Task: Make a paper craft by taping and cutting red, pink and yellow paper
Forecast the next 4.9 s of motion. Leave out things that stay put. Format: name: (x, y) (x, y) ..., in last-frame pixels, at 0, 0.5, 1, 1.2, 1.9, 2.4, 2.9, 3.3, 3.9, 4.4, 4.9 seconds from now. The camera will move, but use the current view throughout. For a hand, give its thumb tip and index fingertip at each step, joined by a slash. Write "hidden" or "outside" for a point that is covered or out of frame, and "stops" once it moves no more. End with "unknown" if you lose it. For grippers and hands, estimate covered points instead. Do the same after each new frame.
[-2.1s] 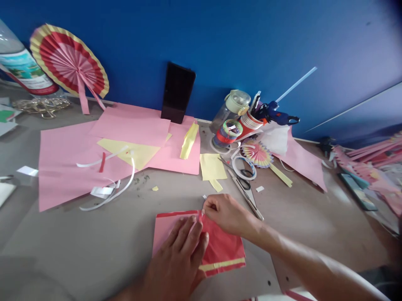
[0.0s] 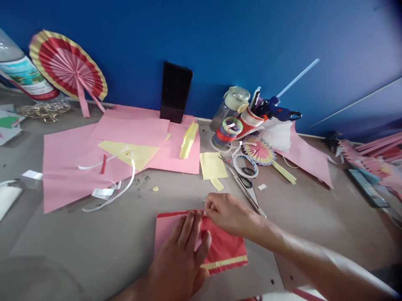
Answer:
white double-sided tape strip: hidden (210, 209) (217, 202) (214, 195) (210, 194) (215, 204) (221, 208) stops
left hand: (208, 267)/(209, 232) (207, 266)/(208, 232) (209, 267)/(209, 232) (210, 267)/(210, 232) (199, 261)/(208, 233) (203, 263)/(209, 233) (209, 267)/(209, 233) (210, 267)/(208, 234) (208, 265)/(211, 232) (203, 261)/(210, 232) (208, 264)/(210, 232)
right hand: (211, 209)/(209, 213) (216, 204)/(209, 187) (236, 191)/(232, 186) (255, 182)/(249, 175) (213, 198)/(210, 201) (225, 199)/(217, 197) (241, 204)/(236, 207) (243, 205)/(244, 211) (241, 204)/(243, 209) (239, 208)/(241, 213) (240, 205)/(241, 210)

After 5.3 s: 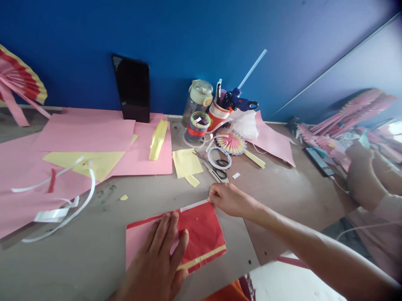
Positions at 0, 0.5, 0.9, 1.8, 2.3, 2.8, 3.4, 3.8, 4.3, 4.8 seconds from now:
red paper square: (201, 230) (201, 230) (201, 230) (200, 227) (212, 188) (231, 209) (183, 214) (177, 206) (172, 205) (174, 199)
pink sheet with red and yellow borders: (175, 244) (175, 244) (175, 244) (199, 250) (203, 210) (198, 225) (189, 256) stops
white double-sided tape strip: (195, 205) (195, 205) (196, 204) (195, 207) (220, 168) (241, 166) (185, 190) (183, 178) (199, 184) (217, 148)
left hand: (188, 265)/(187, 232) (189, 266)/(187, 232) (189, 264)/(188, 232) (174, 261)/(190, 242) (185, 242)/(190, 241) unknown
right hand: (215, 199)/(217, 203) (214, 199)/(216, 200) (224, 194)/(227, 197) (209, 208)/(208, 219) (234, 174)/(227, 174) (266, 179)/(246, 166) (194, 195)/(183, 185) (178, 206)/(177, 203) (216, 181)/(217, 186) (214, 177)/(204, 172)

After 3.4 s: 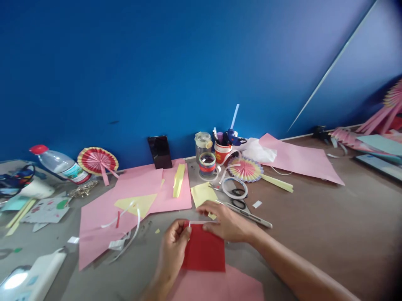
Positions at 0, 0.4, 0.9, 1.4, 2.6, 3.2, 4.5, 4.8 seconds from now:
red paper square: (205, 247) (198, 238) (193, 237) (195, 231) (194, 240) (198, 239) (195, 242) (150, 267)
white double-sided tape strip: (202, 222) (199, 211) (215, 216) (224, 182) stops
left hand: (193, 224)/(193, 227) (188, 227)/(189, 226) (180, 221)/(178, 228) (182, 220)/(179, 223) (178, 223)/(176, 228) (176, 225)/(176, 229) (174, 224)/(174, 228) (171, 228)/(171, 226)
right hand: (209, 226)/(198, 217) (194, 235)/(192, 232) (228, 213)/(230, 217) (220, 208)/(211, 204) (201, 228)/(203, 227) (208, 218)/(210, 221) (209, 229)/(202, 226) (213, 206)/(205, 201)

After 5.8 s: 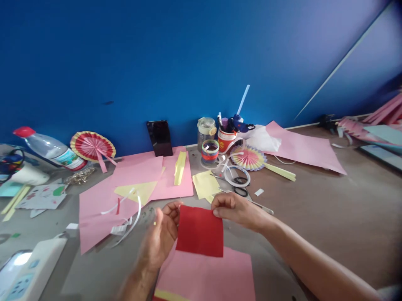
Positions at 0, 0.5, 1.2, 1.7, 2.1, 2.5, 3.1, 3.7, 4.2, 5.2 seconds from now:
red paper square: (201, 231) (224, 257) (243, 279) (238, 279) (242, 280) (240, 281) (248, 269) (246, 286) (240, 274) (235, 277)
left hand: (165, 206)/(181, 206) (198, 226)/(199, 231) (198, 279)/(210, 264) (199, 277)/(211, 261) (198, 260)/(201, 248) (198, 251)/(202, 260) (166, 230)/(170, 236) (201, 287)/(205, 264) (211, 300)/(212, 257) outside/(211, 258)
right hand: (214, 213)/(215, 218) (235, 230)/(233, 237) (253, 248)/(253, 257) (248, 247)/(249, 258) (250, 249)/(252, 261) (248, 248)/(247, 259) (255, 239)/(259, 253) (258, 252)/(259, 265) (252, 244)/(254, 255) (248, 245)/(249, 257)

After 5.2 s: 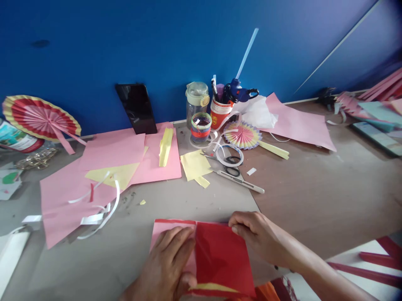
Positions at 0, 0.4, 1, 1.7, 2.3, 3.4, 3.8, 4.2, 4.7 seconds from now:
left hand: (198, 288)/(198, 240) (196, 278)/(197, 240) (197, 276)/(197, 240) (198, 283)/(197, 239) (189, 264)/(201, 235) (184, 261)/(200, 240) (185, 259)/(200, 239) (185, 258)/(200, 239) (193, 262)/(200, 239)
right hand: (237, 226)/(237, 236) (240, 223)/(239, 235) (236, 224)/(237, 234) (235, 225)/(236, 234) (235, 225)/(234, 237) (235, 225)/(235, 235) (235, 232)/(228, 203) (242, 230)/(232, 217) (244, 224)/(234, 214)

